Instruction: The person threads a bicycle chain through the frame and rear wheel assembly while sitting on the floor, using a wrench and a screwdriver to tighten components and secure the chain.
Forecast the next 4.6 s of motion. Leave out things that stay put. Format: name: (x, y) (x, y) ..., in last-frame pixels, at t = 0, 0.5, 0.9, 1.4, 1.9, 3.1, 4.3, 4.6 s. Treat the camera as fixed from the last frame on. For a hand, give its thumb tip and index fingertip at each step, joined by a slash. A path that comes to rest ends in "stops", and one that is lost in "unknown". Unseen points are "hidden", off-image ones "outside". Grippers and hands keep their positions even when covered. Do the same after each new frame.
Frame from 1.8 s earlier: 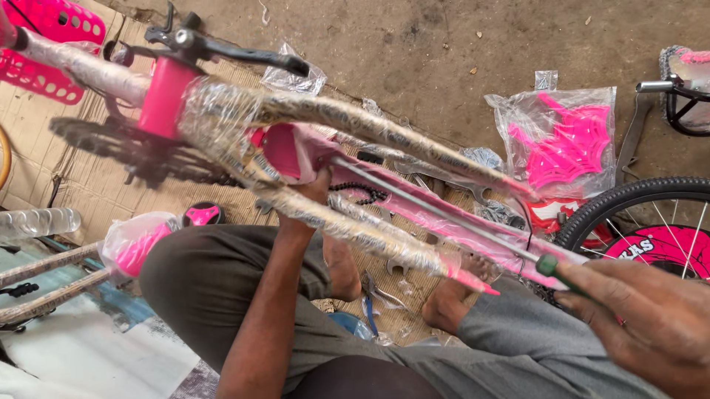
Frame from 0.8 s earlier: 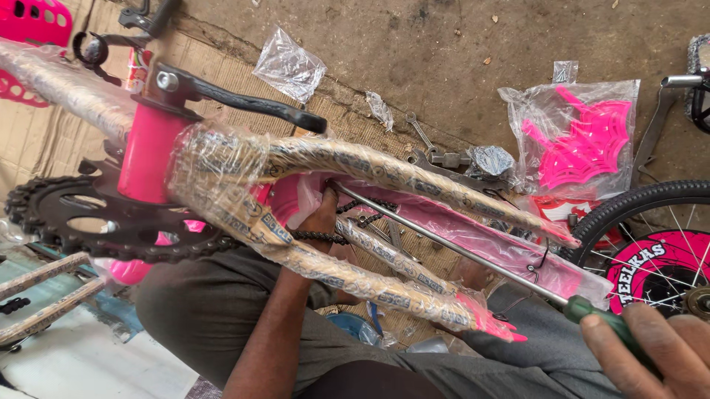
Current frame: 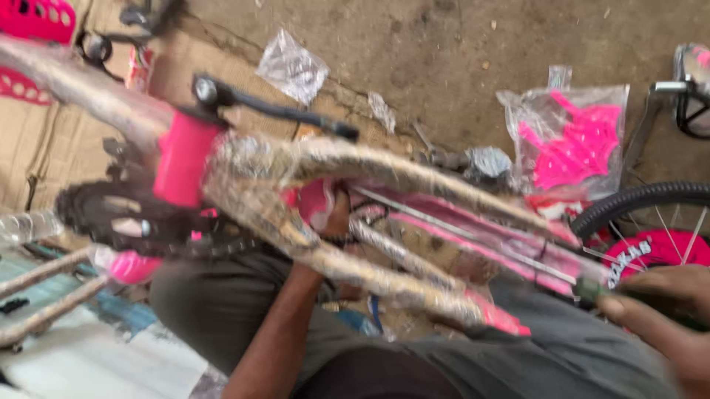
long green-handled screwdriver: (521, 259) (516, 268) (518, 278) (524, 270) (524, 277) (514, 272) (547, 268) (541, 266)
plastic-wrapped pink bicycle frame: (250, 177) (250, 177) (250, 177) (250, 177) (250, 177) (250, 177) (290, 205) (282, 195)
pink mudguard with wire stay: (449, 224) (456, 224) (458, 229) (458, 222) (460, 233) (463, 226) (495, 276) (495, 276)
left hand: (338, 188)/(330, 175) (341, 190)/(340, 179) (344, 192)/(344, 187) (343, 186)/(343, 187) (342, 194)/(339, 192) (341, 196)/(340, 193) (392, 225)/(325, 223) (371, 218)/(321, 208)
right hand: (606, 298)/(608, 284) (599, 310)/(607, 289) (601, 322)/(592, 302) (599, 321)/(599, 291) (611, 344)/(597, 308) (591, 342)/(579, 318) (650, 328)/(671, 299) (644, 328)/(669, 305)

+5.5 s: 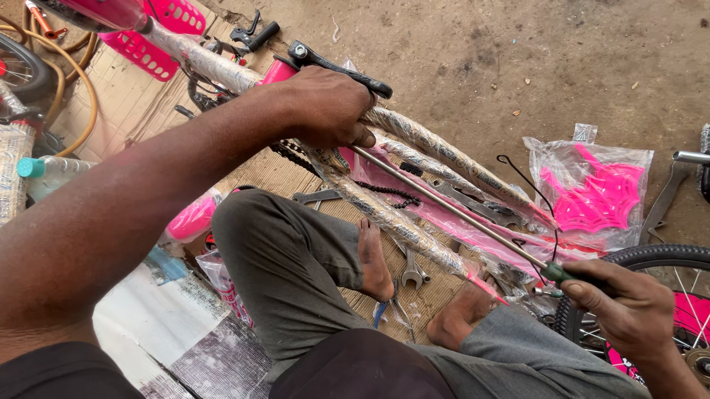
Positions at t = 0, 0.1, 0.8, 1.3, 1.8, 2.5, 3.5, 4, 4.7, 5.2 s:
long green-handled screwdriver: (483, 227) (472, 227) (468, 241) (465, 238) (470, 230) (454, 238) (467, 244) (611, 355) hidden hidden
plastic-wrapped pink bicycle frame: (314, 120) (312, 119) (307, 119) (306, 118) (303, 112) (294, 115) (299, 118) (293, 141) (316, 119) (316, 119)
left hand: (370, 147)/(349, 125) (370, 147)/(349, 124) (375, 145)/(337, 143) (378, 142)/(333, 140) (370, 138)/(329, 141) (366, 138)/(330, 133) (358, 135)/(339, 134) (362, 165)/(348, 140) (439, 299)/(444, 290) (488, 272)/(481, 271)
right hand: (569, 284)/(570, 263) (569, 287)/(561, 268) (544, 314)/(546, 290) (527, 307)/(536, 286) (538, 287)/(554, 265) (526, 312)/(522, 278) (533, 304)/(532, 276) (629, 386)/(628, 354) outside (544, 315)/(548, 306)

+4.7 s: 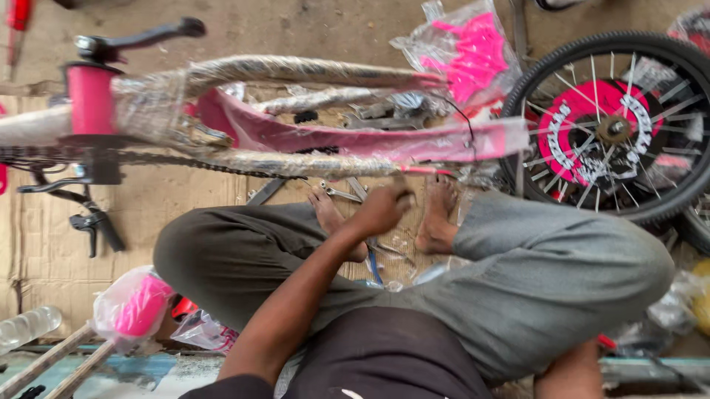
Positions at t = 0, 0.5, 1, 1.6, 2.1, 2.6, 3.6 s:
pink mudguard with wire stay: (355, 142) (355, 142) (336, 128) (331, 119) (330, 124) (326, 130) (313, 140)
left hand: (412, 203)/(412, 193) (439, 157)/(435, 162) (448, 132)/(461, 135) (442, 128)/(458, 129) (452, 148)/(454, 165) (449, 138)/(442, 129) (442, 148)/(438, 140)
right hand: (562, 265)/(564, 248) (495, 147)/(492, 137) (463, 134)/(458, 127) (470, 131)/(468, 127) (488, 102)/(491, 101) (459, 140)/(456, 131) (457, 137)/(442, 133)

